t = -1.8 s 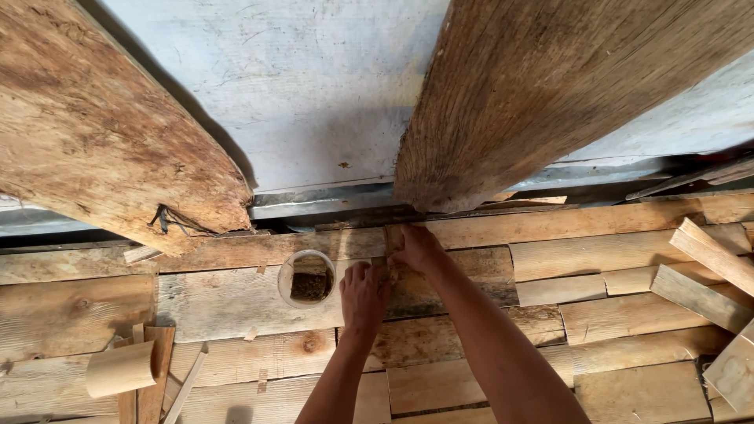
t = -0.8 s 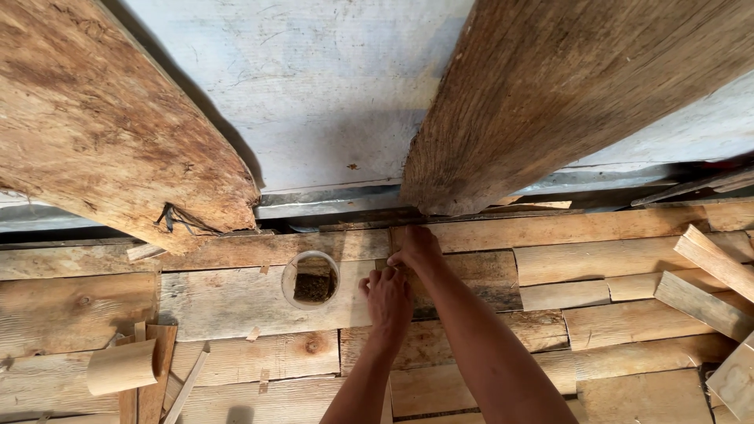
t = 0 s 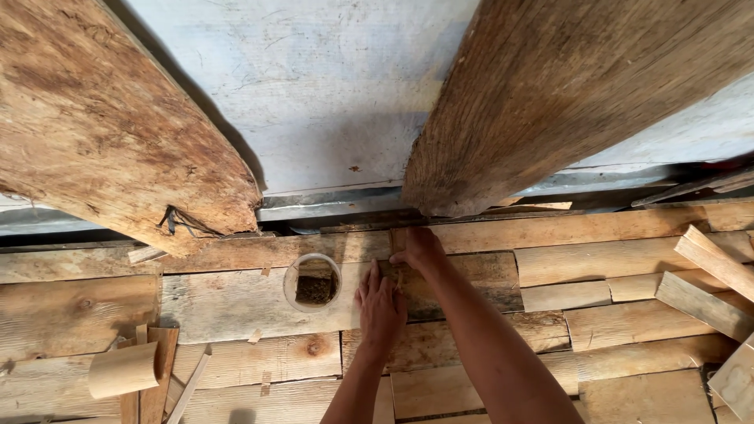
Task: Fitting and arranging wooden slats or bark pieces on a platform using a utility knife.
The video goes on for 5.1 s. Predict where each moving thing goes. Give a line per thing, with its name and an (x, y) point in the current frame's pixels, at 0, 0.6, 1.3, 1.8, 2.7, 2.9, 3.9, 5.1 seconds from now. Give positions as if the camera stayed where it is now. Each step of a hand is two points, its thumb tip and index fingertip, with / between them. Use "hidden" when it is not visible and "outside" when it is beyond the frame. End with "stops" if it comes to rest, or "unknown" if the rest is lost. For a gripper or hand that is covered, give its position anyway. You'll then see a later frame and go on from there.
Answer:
small strip of brown paper tape: (397, 276) (374, 315) (340, 372) (338, 371) (354, 355) (349, 352) (326, 385) (310, 275)
left hand: (398, 291)/(393, 281) (396, 291)/(389, 276) (346, 367)/(348, 370) (342, 380)/(342, 386) (355, 360)/(354, 364) (353, 361)/(353, 363) (326, 391)/(332, 384) (308, 287)/(305, 290)
right hand: (392, 264)/(411, 227) (388, 244)/(416, 245) (389, 258)/(402, 247) (372, 304)/(389, 273) (377, 306)/(391, 274) (378, 306)/(392, 274) (371, 328)/(376, 318) (326, 283)/(339, 255)

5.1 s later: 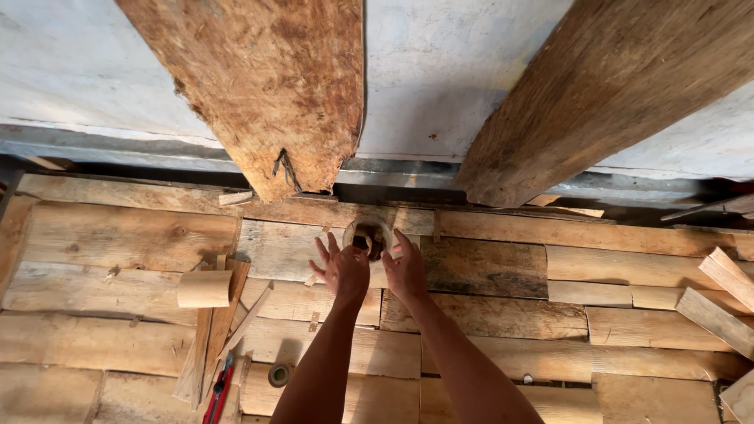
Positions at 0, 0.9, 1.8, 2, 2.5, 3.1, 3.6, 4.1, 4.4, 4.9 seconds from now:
small strip of brown paper tape: (368, 244) (372, 236) (367, 241) (368, 246) (388, 324) (413, 394) (510, 372) (538, 343) (511, 332) (508, 332)
left hand: (365, 254)/(361, 257) (364, 249)/(361, 254) (368, 248)/(367, 256) (368, 254)/(364, 260) (384, 335)/(385, 337) (410, 403)/(402, 410) (435, 370)/(426, 350) (447, 354)/(433, 330) (482, 344)/(468, 312) (484, 334)/(469, 309)
right hand: (382, 253)/(395, 230) (371, 243)/(397, 225) (364, 240)/(398, 232) (365, 238)/(397, 230) (405, 331)/(392, 339) (424, 384)/(422, 385) (501, 369)/(500, 370) (535, 344)/(538, 343) (507, 336)/(510, 337) (505, 338)/(509, 338)

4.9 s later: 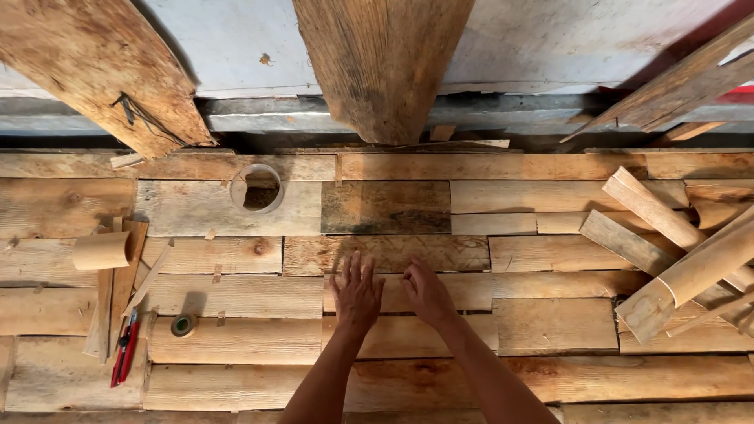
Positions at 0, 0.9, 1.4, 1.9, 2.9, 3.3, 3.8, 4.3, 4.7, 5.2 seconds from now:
small strip of brown paper tape: (406, 276) (411, 276) (418, 248) (397, 210) (399, 200) (400, 193) (398, 182) (399, 181) (395, 186) (401, 182)
left hand: (382, 279)/(371, 256) (381, 261)/(379, 232) (381, 262)/(381, 233) (381, 260)/(381, 231) stops
right hand: (403, 281)/(408, 281) (409, 282)/(413, 258) (412, 249)/(416, 249) (392, 211)/(397, 197) (396, 200)/(399, 194) (397, 193)/(399, 195) (398, 178)/(401, 186) (397, 175)/(403, 182) (396, 174)/(403, 190) (405, 173)/(414, 177)

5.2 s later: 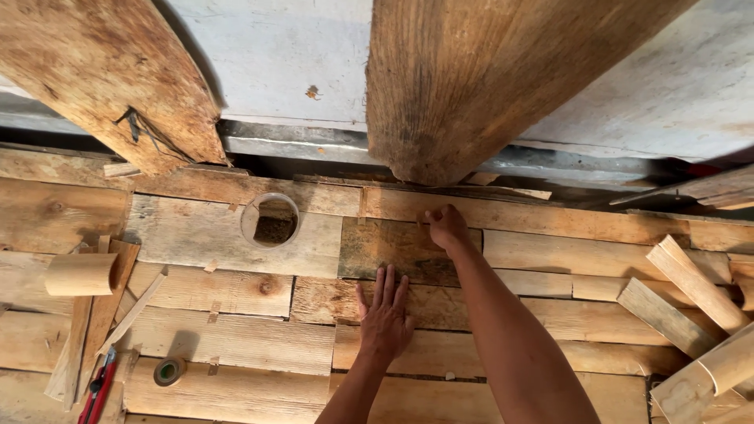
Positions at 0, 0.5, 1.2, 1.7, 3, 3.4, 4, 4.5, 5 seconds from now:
small strip of brown paper tape: (423, 220) (426, 220) (423, 220) (423, 221) (424, 224) (421, 227) hidden hidden (415, 245)
left hand: (406, 314)/(403, 274) (411, 281)/(405, 271) (427, 230)/(417, 231) (427, 225)/(417, 238) (428, 225)/(419, 238) (423, 233)/(414, 236) (423, 233)/(420, 229) (429, 234)/(424, 233) (424, 251)/(418, 249)
right hand: (428, 212)/(437, 217) (429, 219)/(436, 221) (426, 206)/(437, 214) (423, 207)/(439, 214) (419, 223)/(440, 216) (418, 227)/(439, 221) stops

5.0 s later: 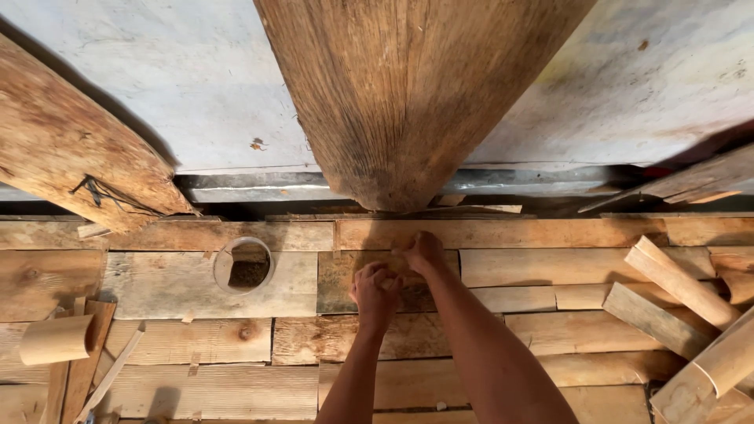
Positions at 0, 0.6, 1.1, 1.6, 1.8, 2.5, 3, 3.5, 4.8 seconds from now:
small strip of brown paper tape: (392, 276) (389, 288) (386, 292) (378, 296) (374, 316) (365, 387) (283, 336) (253, 287) (399, 317)
left hand: (401, 280)/(396, 279) (400, 288)/(394, 286) (397, 293)/(392, 291) (386, 294)/(387, 293) (383, 313)/(380, 308) (357, 398)/(354, 399) (273, 366)/(263, 351) (264, 338)/(263, 328) (377, 377)/(369, 341)
right hand: (393, 254)/(414, 244) (387, 248)/(409, 249) (388, 244)/(409, 247) (405, 261)/(403, 262) (407, 282)/(402, 278) (370, 389)/(375, 384) (285, 333)/(293, 330) (252, 281)/(262, 287) (391, 317)/(397, 317)

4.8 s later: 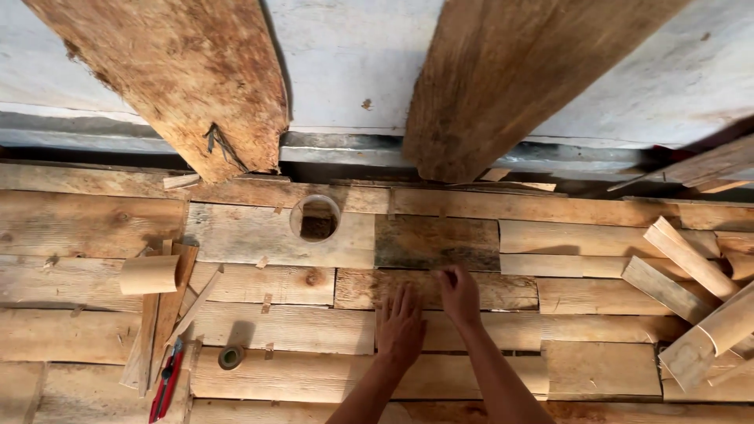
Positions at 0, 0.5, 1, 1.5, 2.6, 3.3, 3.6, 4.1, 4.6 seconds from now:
left hand: (426, 321)/(418, 291) (414, 304)/(418, 287) (419, 300)/(425, 271) (413, 306)/(426, 273) stops
right hand: (439, 271)/(442, 273) (445, 286)/(447, 287) (447, 284)/(451, 286) (447, 271)/(450, 270) (446, 270)/(448, 268) (443, 264)/(454, 261) (439, 266)/(454, 260) (437, 272)/(453, 260) (436, 276)/(449, 257)

